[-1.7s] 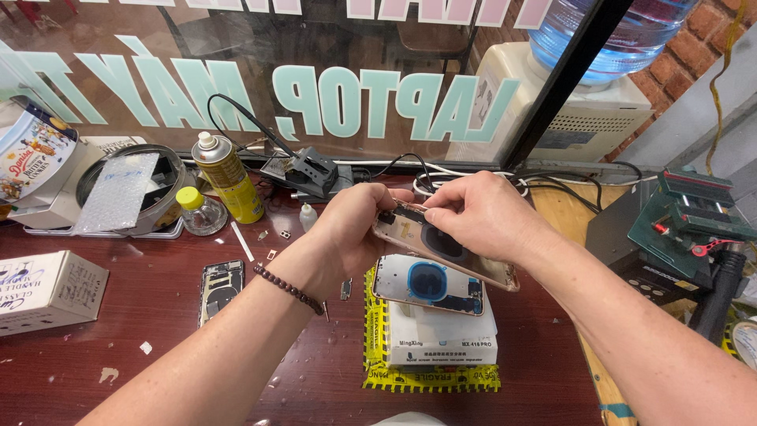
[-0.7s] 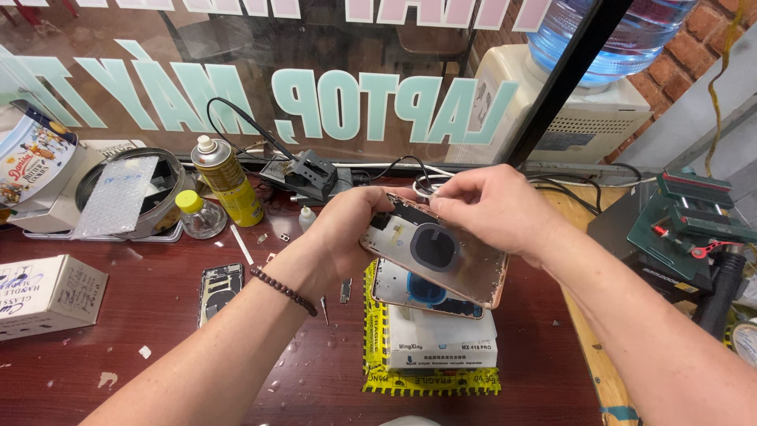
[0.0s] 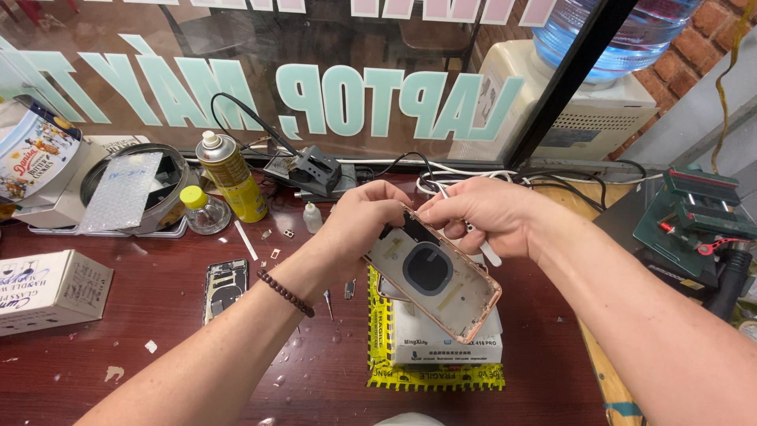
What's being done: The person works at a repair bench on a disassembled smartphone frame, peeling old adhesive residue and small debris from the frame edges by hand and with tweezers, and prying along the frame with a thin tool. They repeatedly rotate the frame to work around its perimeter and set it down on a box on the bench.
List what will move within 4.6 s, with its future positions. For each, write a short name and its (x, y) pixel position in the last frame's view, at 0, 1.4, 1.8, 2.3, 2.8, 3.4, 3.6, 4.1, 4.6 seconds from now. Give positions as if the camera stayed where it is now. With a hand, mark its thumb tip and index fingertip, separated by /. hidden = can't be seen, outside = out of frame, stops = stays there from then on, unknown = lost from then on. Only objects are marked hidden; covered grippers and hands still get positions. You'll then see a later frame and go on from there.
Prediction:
phone back housing with black coil: (432, 273) (242, 223) (172, 289) stops
curved metal tweezers: (470, 227) (408, 218) (365, 231) (395, 185) (471, 190) (486, 181) (486, 199) (491, 206) (492, 211)
left hand: (404, 215)/(411, 207) (196, 221)/(202, 215) (137, 314)/(145, 314) (274, 222)/(274, 210) (427, 190)/(430, 181) (428, 188)/(432, 181) (429, 194)/(435, 191) (436, 209)/(442, 200) (438, 213)/(438, 202)
right hand: (425, 214)/(422, 218) (374, 189)/(372, 205) (338, 198)/(340, 209) (366, 180)/(368, 190) (446, 192)/(450, 183) (454, 191)/(448, 187) (456, 202)/(449, 189) (461, 210)/(453, 205) (463, 216)/(459, 208)

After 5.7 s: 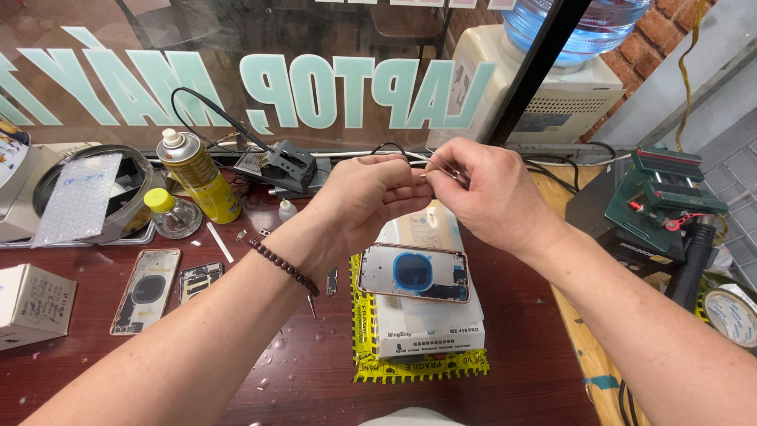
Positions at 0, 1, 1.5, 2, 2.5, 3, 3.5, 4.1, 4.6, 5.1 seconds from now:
phone back housing with blue-film coil: (414, 273) (414, 273) (414, 273) (414, 273) (415, 273) (408, 259) (398, 222) (409, 242) (420, 246) (408, 229)
curved metal tweezers: (455, 176) (465, 190) (471, 175) (445, 173) (466, 243) (473, 242) (511, 245) (526, 218) (525, 212) (499, 234)
left hand: (415, 171)/(418, 169) (421, 181)/(407, 165) (421, 184)/(412, 168) (412, 178)/(401, 160) (372, 283)/(377, 290) (369, 258)/(373, 261) (376, 209)/(383, 207) (394, 222)/(414, 214) (412, 235)/(426, 223) (392, 227)/(407, 229)
right hand: (431, 177)/(437, 173) (440, 188)/(438, 184) (447, 182)/(440, 177) (432, 181)/(435, 176) (457, 251)/(461, 246) (458, 252)/(460, 252) (479, 221)/(480, 226) (495, 194)/(493, 194) (494, 196)/(495, 195) (482, 200)/(482, 201)

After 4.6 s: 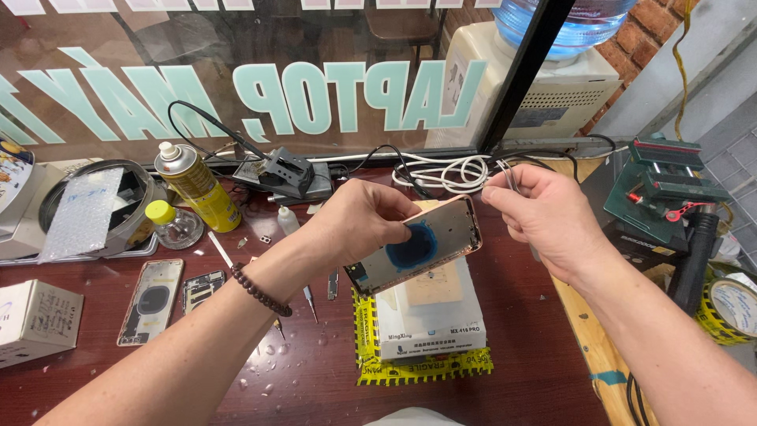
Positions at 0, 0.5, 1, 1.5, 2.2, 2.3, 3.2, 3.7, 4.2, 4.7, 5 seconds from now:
phone back housing with blue-film coil: (414, 246) (403, 229) (399, 224) (405, 213) (412, 243) (417, 247) (413, 255) (423, 255) stops
curved metal tweezers: (520, 207) (495, 231) (493, 223) (485, 248) (489, 206) (491, 207) (454, 227) (454, 229) (467, 222) (464, 223) (460, 223)
left hand: (407, 235)/(422, 223) (388, 228)/(403, 230) (385, 218)/(395, 217) (381, 217)/(393, 213) (397, 234)/(402, 231) (397, 241)/(401, 238) (395, 253)/(398, 248) (418, 247)/(430, 237) (417, 258)/(430, 248) (413, 261)/(432, 247) (412, 264)/(430, 247)
right hand: (489, 193)/(490, 192) (476, 198)/(476, 198) (467, 184)/(467, 184) (457, 219)/(458, 221) (460, 218)/(460, 218) (464, 216)/(462, 214) (446, 242)/(445, 237) (447, 246)/(446, 239) (446, 239)/(446, 243) stops

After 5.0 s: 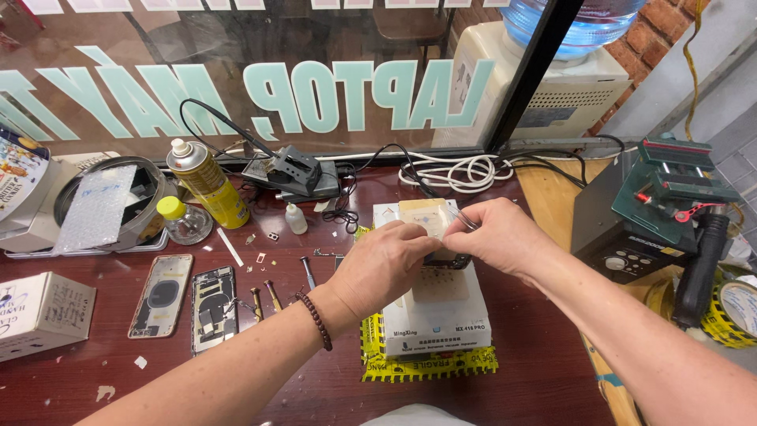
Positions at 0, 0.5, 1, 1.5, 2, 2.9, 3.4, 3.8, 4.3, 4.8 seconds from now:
phone back housing with blue-film coil: (432, 257) (436, 256) (430, 254) (430, 252) (448, 209) (454, 228) (455, 206) (460, 209) (452, 222) (432, 253)
curved metal tweezers: (466, 221) (467, 222) (474, 228) (484, 245) (505, 191) (507, 170) (509, 177) (508, 166) (506, 170) (516, 216)
left hand: (418, 262)/(436, 245) (421, 257)/(434, 246) (420, 248)/(413, 230) (420, 247)/(413, 229) (444, 214)/(433, 200) (437, 214)/(445, 198) (454, 217)/(439, 199) (452, 223)/(452, 208) (441, 224)/(446, 196) (420, 224)/(434, 214)
right hand: (447, 241)/(449, 243) (448, 245)/(450, 245) (454, 243)/(448, 243) (453, 232)/(452, 244) (485, 163)/(472, 176) (472, 160)/(464, 167) (482, 154)/(472, 170) (479, 157)/(469, 172) (475, 162)/(469, 172) (475, 196)/(462, 201)

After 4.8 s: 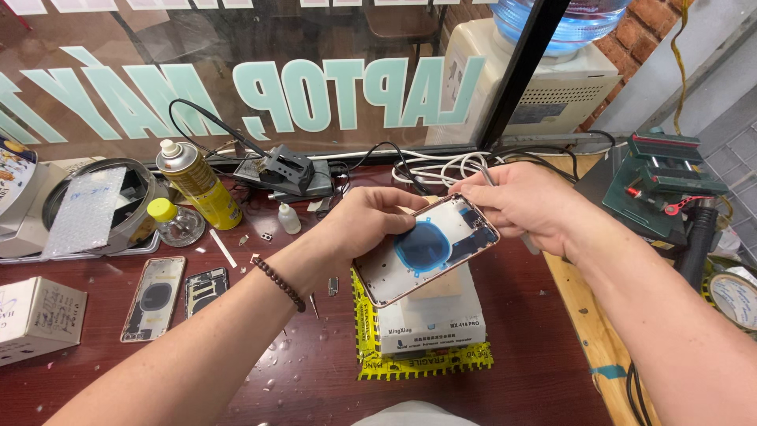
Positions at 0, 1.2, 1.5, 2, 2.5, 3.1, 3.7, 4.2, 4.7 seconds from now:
phone back housing with blue-film coil: (425, 250) (389, 283) (393, 282) (393, 283) (391, 283) (386, 281) (391, 275) stops
curved metal tweezers: (506, 211) (484, 237) (470, 224) (432, 191) (492, 250) (479, 278) stops
left hand: (412, 221)/(426, 211) (386, 262)/(398, 255) (390, 260)/(403, 255) (390, 264)/(403, 258) (387, 265)/(400, 257) (387, 263)/(397, 257) (387, 261)/(400, 252) stops
right hand: (466, 192)/(454, 197) (466, 225)/(461, 229) (465, 218)/(459, 214) (439, 218)/(439, 211) (487, 239)/(491, 244) (481, 228)/(481, 224) (432, 211)/(435, 210) (434, 212)/(435, 209) (429, 206)/(433, 205)

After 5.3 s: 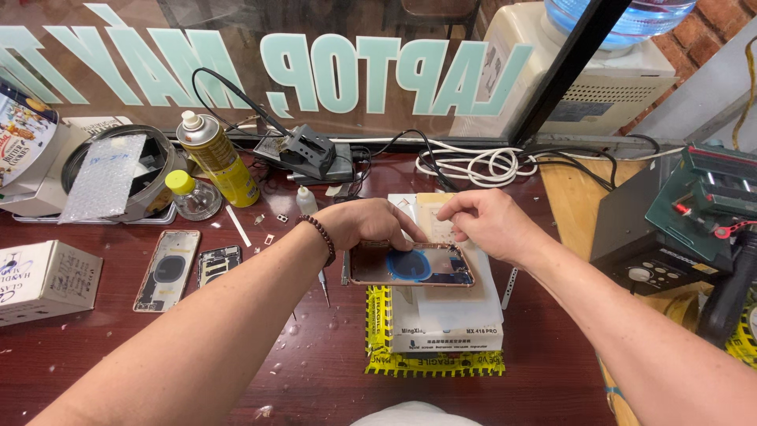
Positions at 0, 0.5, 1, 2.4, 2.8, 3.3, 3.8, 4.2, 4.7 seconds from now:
phone back housing with blue-film coil: (410, 265) (410, 269) (418, 262) (430, 262) (427, 274) (417, 269) stops
left hand: (408, 252)/(424, 244) (408, 251)/(422, 243) (409, 234)/(422, 228) (425, 229)/(439, 221) (422, 248)/(434, 241) (413, 260)/(428, 257) stops
right hand: (453, 218)/(441, 218) (447, 222)/(449, 197) (463, 205)/(468, 183) (482, 200)/(487, 174) (467, 217)/(471, 192) (440, 245)/(435, 221) (438, 246)/(434, 224) (437, 245)/(433, 226) (473, 220)/(470, 206)

